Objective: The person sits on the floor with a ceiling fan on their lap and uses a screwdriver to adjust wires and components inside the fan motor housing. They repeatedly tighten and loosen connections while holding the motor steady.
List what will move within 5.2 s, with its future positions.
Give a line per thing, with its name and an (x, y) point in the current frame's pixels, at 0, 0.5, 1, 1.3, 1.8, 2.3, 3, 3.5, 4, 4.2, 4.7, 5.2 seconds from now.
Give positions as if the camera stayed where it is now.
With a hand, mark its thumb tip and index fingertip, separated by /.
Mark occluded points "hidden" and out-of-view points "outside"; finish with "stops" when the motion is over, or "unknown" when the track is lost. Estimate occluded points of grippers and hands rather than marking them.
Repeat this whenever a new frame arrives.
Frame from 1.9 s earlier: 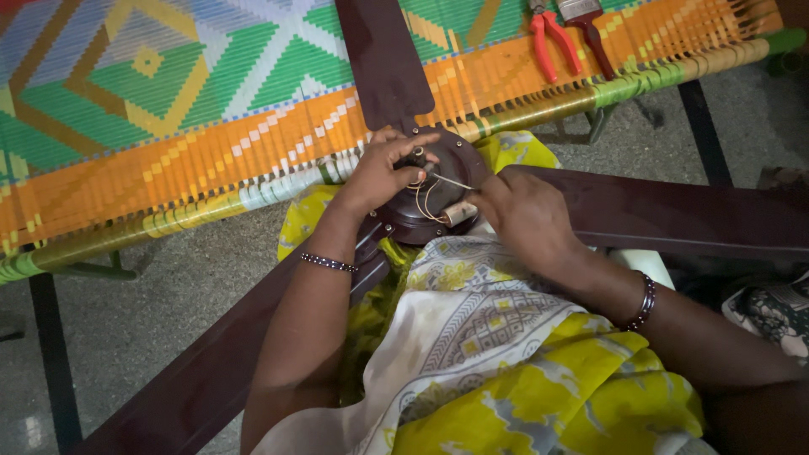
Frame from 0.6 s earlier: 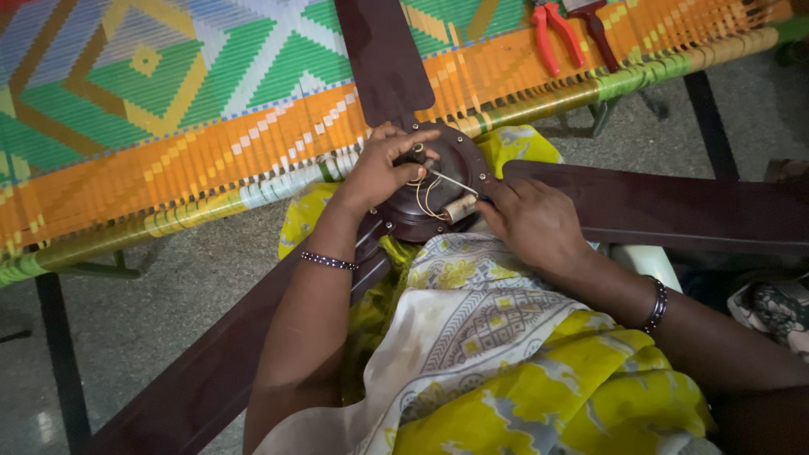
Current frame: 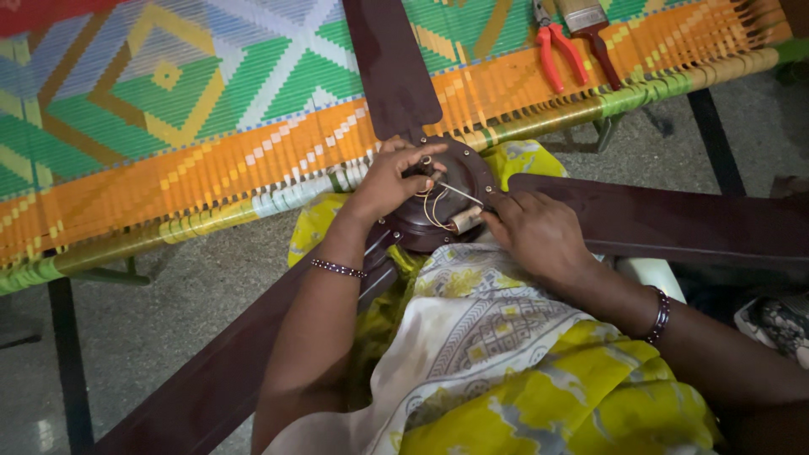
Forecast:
left hand: (428, 188)/(445, 147) (429, 189)/(446, 148) (428, 188)/(446, 148) (427, 186)/(445, 146) (426, 190)/(444, 152) (425, 189)/(443, 153) (418, 189)/(440, 165) (424, 188)/(442, 156) stops
right hand: (486, 218)/(496, 201) (486, 219)/(494, 201) (487, 209)/(503, 213) (484, 221)/(498, 203) (492, 236)/(487, 219) (475, 198)/(484, 212) (498, 231)/(485, 207) (496, 238)/(476, 206) (495, 238)/(473, 205) (492, 245)/(470, 205) (477, 211)/(470, 198) (491, 234)/(472, 198)

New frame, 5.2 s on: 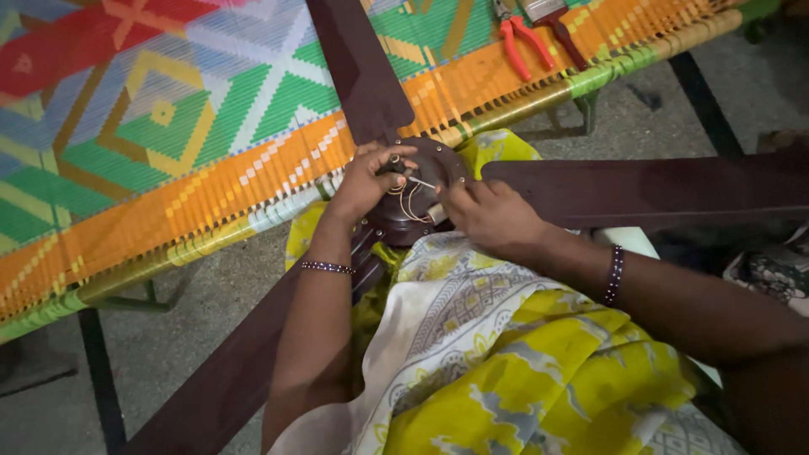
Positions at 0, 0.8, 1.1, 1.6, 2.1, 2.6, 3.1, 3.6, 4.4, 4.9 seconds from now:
black-handled screwdriver: (437, 188) (450, 194) (454, 193) (441, 188) (439, 191) (439, 190) (439, 191) (437, 188) (457, 195) (472, 193)
left hand: (401, 182)/(413, 151) (399, 182)/(412, 150) (398, 184)/(411, 154) (401, 180)/(413, 150) (401, 180)/(414, 151) (402, 181)/(414, 150) (403, 181)/(414, 150) (404, 182)/(416, 150) (406, 184)/(416, 150) (394, 170)/(396, 135)
right hand: (467, 221)/(444, 187) (451, 183)/(442, 189) (476, 216)/(465, 193) (470, 216)/(447, 187) (460, 222)/(447, 190) (463, 217)/(446, 189) (468, 229)/(445, 195) (458, 212)/(449, 196) (462, 197)/(454, 196) (486, 210)/(474, 185)

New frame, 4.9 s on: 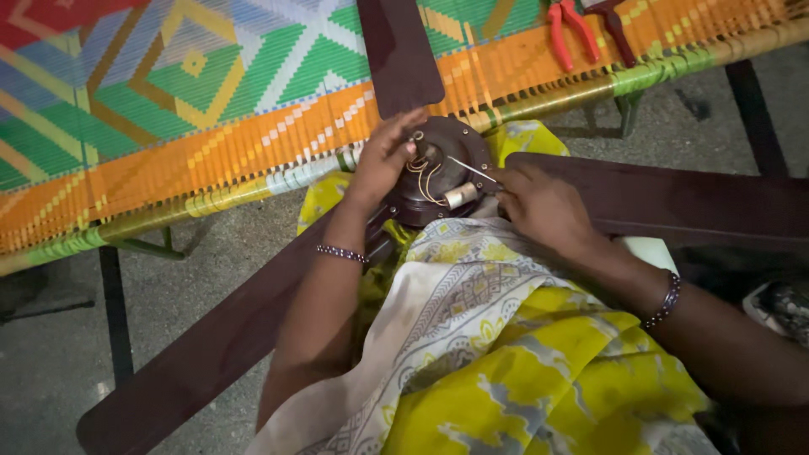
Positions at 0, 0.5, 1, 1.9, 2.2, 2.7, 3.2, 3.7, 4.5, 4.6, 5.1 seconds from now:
black-handled screwdriver: (492, 179) (502, 166) (507, 161) (469, 183) (471, 183) (467, 181) (465, 182) (461, 181) (457, 178) (462, 176) (474, 173)
left hand: (414, 148)/(420, 111) (420, 174)/(416, 163) (415, 167)/(415, 163) (407, 165)/(421, 157) (413, 166)/(418, 162) (420, 157)/(420, 125) (427, 160)/(434, 128) (427, 159)/(438, 133) (431, 160)/(442, 137) stops
right hand: (503, 198)/(495, 172) (504, 180)/(503, 160) (511, 176)/(510, 154) (482, 198)/(479, 185) (481, 202)/(484, 188) (478, 202)/(476, 186) (475, 203)/(473, 187) (489, 214)/(471, 184) (480, 208)/(477, 196) (491, 205)/(482, 188) (481, 179)/(486, 184)

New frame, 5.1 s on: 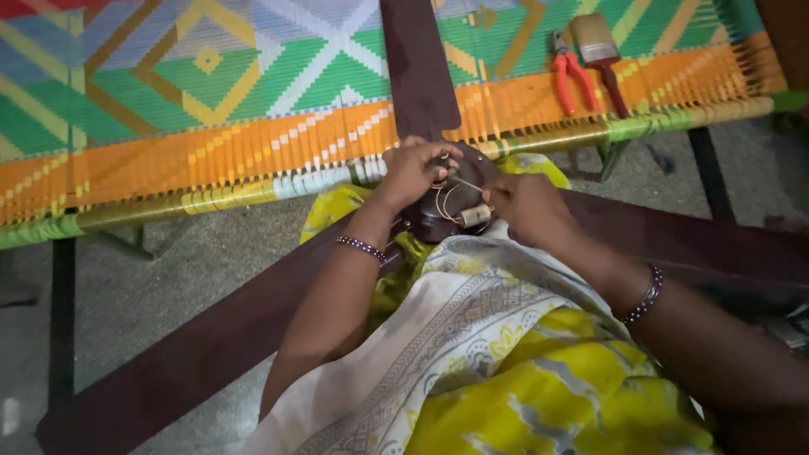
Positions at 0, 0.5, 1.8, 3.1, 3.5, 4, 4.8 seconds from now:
black-handled screwdriver: (483, 191) (493, 197) (536, 176) (534, 173) (545, 167) (468, 174) (474, 178)
left hand: (443, 171)/(456, 153) (442, 172)/(454, 152) (432, 187)/(432, 178) (433, 180)/(431, 176) (435, 181)/(432, 171) (439, 183)/(435, 174) (433, 177)/(428, 170)
right hand: (490, 197)/(492, 202) (495, 184)/(485, 192) (539, 179)/(533, 178) (539, 182)/(534, 179) (513, 181)/(525, 179) (459, 181)/(460, 169) (454, 193)/(459, 186)

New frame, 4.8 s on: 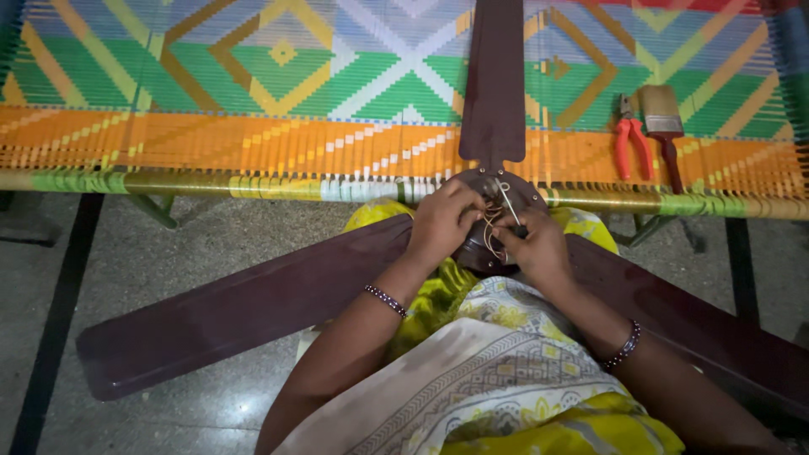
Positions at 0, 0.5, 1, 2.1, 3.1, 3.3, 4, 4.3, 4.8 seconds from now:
black-handled screwdriver: (518, 222) (559, 217) (544, 237) (543, 240) (521, 216) (522, 213) (559, 228) (550, 236) (533, 201)
white capacitor with wires: (508, 255) (508, 255) (511, 253) (510, 252) (512, 253) (512, 253) (519, 247) (514, 253) (491, 251)
left hand: (480, 214)/(478, 207) (485, 220)/(484, 214) (484, 216)/(481, 212) (483, 210)/(478, 207) (486, 214)/(488, 206) (487, 213)/(488, 208) (479, 220)/(469, 220) (497, 234)/(484, 234) (484, 229)/(485, 226)
right hand: (495, 232)/(500, 227) (534, 220)/(537, 214) (519, 245)/(520, 236) (519, 245)/(521, 238) (503, 222)/(503, 212) (502, 216)/(507, 210) (535, 235)/(542, 228) (530, 245)/(530, 241) (511, 212)/(519, 191)

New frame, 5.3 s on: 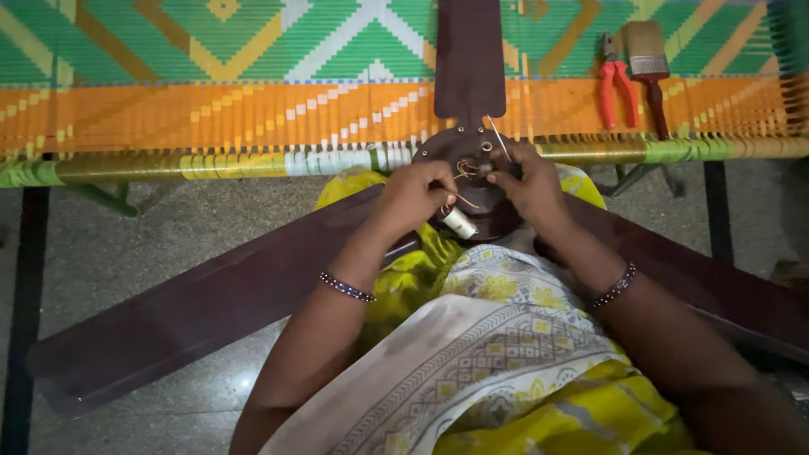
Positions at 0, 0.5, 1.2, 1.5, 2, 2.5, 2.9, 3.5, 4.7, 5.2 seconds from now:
black-handled screwdriver: (509, 159) (517, 157) (520, 173) (523, 156) (524, 157) (518, 187) (507, 191) (506, 193) (510, 185) (515, 177)
left hand: (453, 196)/(450, 188) (453, 189)/(451, 187) (452, 177)/(448, 172) (450, 177)/(453, 168) (456, 181)/(466, 165) (457, 177)/(467, 166) (460, 178)/(465, 168) (463, 183)/(463, 175) (479, 189)/(484, 174) (479, 187)/(479, 181)
right hand: (492, 177)/(499, 157) (499, 172)/(500, 158) (495, 189)/(505, 157) (500, 176)/(509, 147) (501, 169)/(502, 150) (488, 196)/(498, 178) (483, 197)/(490, 184) (483, 196)/(489, 186) (488, 188)/(494, 186) (493, 185)/(491, 186)

